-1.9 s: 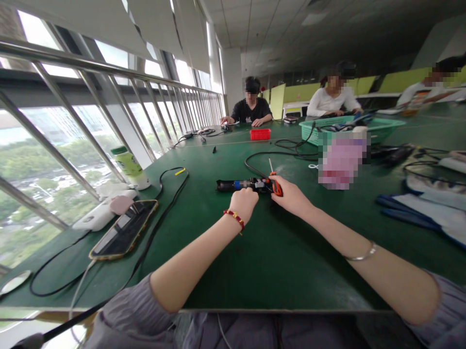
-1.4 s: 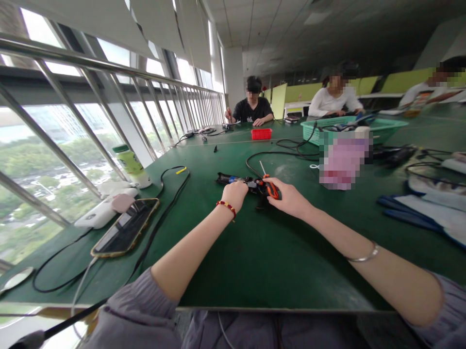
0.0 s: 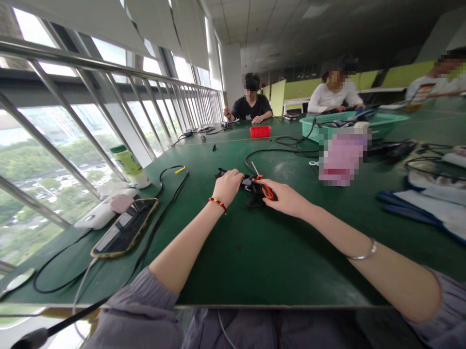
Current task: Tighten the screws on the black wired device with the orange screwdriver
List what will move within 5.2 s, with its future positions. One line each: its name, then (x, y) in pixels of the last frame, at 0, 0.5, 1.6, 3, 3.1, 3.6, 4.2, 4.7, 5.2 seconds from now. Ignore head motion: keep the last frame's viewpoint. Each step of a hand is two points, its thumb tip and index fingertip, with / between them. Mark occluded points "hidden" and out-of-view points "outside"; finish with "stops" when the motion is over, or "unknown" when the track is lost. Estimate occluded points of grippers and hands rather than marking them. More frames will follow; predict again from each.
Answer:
orange and black screwdriver: (262, 185) (262, 186) (262, 185) (276, 183) (276, 183) (276, 183) (278, 180) (277, 180) (274, 177)
left hand: (240, 179)/(242, 180) (240, 182)/(244, 182) (248, 183)/(250, 183) (246, 188)/(243, 175) (246, 188)/(243, 175) (246, 188)/(243, 175) (249, 190)/(244, 179) stops
right hand: (265, 200)/(256, 183) (265, 200)/(256, 183) (265, 200)/(256, 183) (274, 180)/(276, 183) (275, 180)/(276, 183) (275, 176)/(277, 182) (276, 176)/(279, 172) (274, 178)/(276, 172) (275, 179)/(274, 169)

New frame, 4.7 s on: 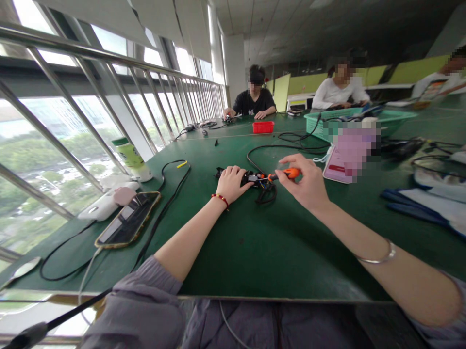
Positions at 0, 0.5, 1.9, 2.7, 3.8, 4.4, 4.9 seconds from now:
right hand: (279, 173)/(281, 166) (279, 174)/(279, 163) (277, 176)/(277, 166) (280, 173)/(280, 160) stops

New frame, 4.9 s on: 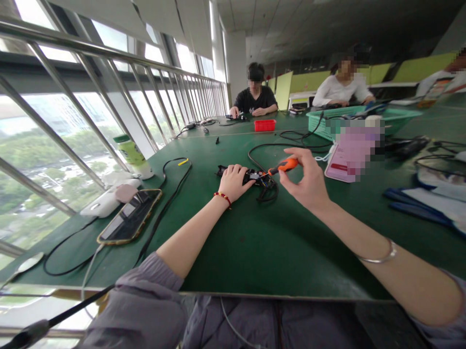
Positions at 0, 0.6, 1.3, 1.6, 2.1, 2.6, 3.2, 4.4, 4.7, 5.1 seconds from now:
right hand: (282, 173)/(283, 156) (275, 174)/(278, 166) (281, 173)/(284, 152) (281, 168)/(284, 156) (285, 162)/(285, 165) (281, 169)/(282, 165) (282, 172)/(283, 156) (279, 171)/(282, 164) stops

